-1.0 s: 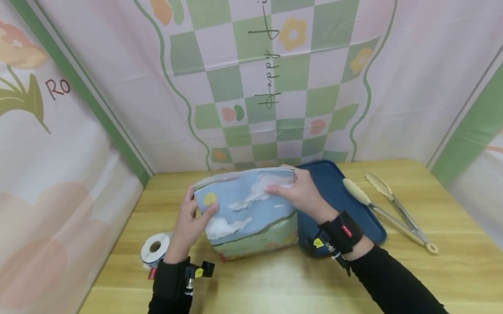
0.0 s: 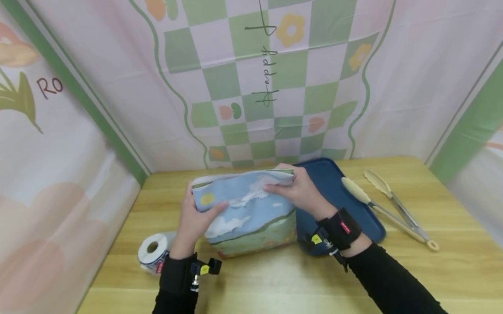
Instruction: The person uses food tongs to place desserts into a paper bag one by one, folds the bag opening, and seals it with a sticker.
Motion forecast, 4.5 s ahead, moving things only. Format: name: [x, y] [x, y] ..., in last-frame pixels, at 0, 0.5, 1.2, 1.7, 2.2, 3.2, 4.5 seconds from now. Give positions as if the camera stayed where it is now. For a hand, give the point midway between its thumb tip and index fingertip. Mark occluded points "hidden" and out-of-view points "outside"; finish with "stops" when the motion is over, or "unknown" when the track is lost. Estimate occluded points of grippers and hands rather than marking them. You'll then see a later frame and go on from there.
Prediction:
left hand: [230, 193] [227, 193] [236, 227] [228, 238] [212, 195] [227, 196] [219, 195]
right hand: [278, 184] [279, 176] [296, 202] [311, 204] [299, 179] [278, 177] [275, 161]

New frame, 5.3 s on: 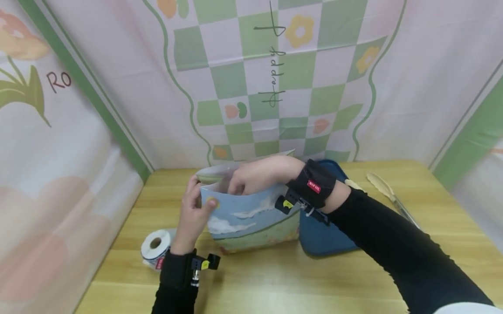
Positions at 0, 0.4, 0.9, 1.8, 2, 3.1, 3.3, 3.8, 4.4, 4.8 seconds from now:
left hand: [227, 193] [228, 192] [229, 195] [225, 189] [216, 191] [230, 195] [230, 197] [221, 193] [211, 194] [224, 189]
right hand: [252, 199] [255, 188] [279, 153] [292, 174] [288, 184] [286, 191] [283, 190] [284, 189] [289, 190] [284, 187]

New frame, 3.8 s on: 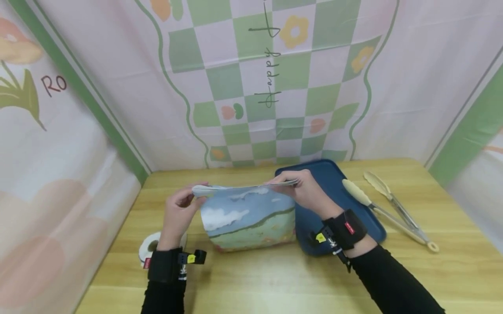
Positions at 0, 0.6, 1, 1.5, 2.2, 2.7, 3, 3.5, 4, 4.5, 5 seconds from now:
landscape-printed paper bag: [248, 216] [248, 213] [247, 214] [248, 217] [248, 218] [250, 218] [251, 218] [251, 218] [250, 218] [249, 216] [248, 203]
left hand: [219, 193] [208, 195] [221, 190] [222, 196] [224, 197] [218, 202] [222, 200] [217, 207] [231, 201] [223, 194] [183, 214]
right hand: [281, 189] [286, 190] [281, 187] [279, 190] [280, 189] [284, 191] [284, 196] [293, 192] [285, 198] [286, 191] [310, 188]

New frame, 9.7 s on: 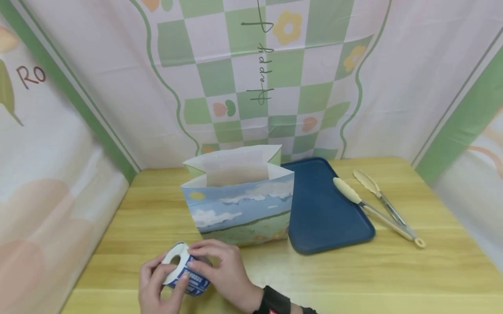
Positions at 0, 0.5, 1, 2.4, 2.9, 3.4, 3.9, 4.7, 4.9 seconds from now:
roll of blue stickers: [186, 269] [190, 265] [192, 265] [192, 269] [186, 267] [165, 263] [150, 253] [146, 248] [146, 248]
blue rectangular sticker: hidden hidden hidden [198, 260] [192, 258] [208, 269] [308, 185] [297, 138] [282, 144]
left hand: [195, 272] [199, 270] [200, 267] [197, 264] [191, 262] [170, 256] [158, 247] [189, 189] [201, 182]
right hand: [198, 257] [201, 256] [204, 257] [207, 268] [204, 273] [222, 264] [332, 173] [314, 151] [292, 166]

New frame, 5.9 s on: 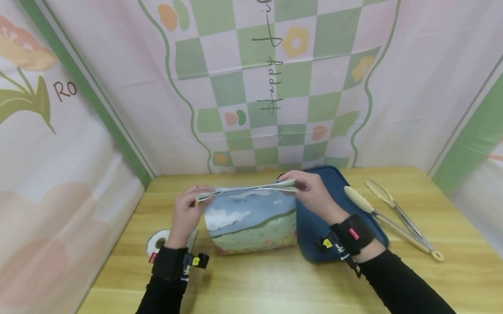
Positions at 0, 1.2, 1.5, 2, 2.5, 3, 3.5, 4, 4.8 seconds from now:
blue rectangular sticker: hidden [272, 174] [275, 175] [301, 163] [259, 216] [256, 218] stops
left hand: [224, 196] [237, 211] [239, 213] [240, 216] stops
right hand: [291, 187] [287, 202] [291, 197] [314, 171] [262, 205] [263, 213] [258, 210] [257, 207] [260, 212]

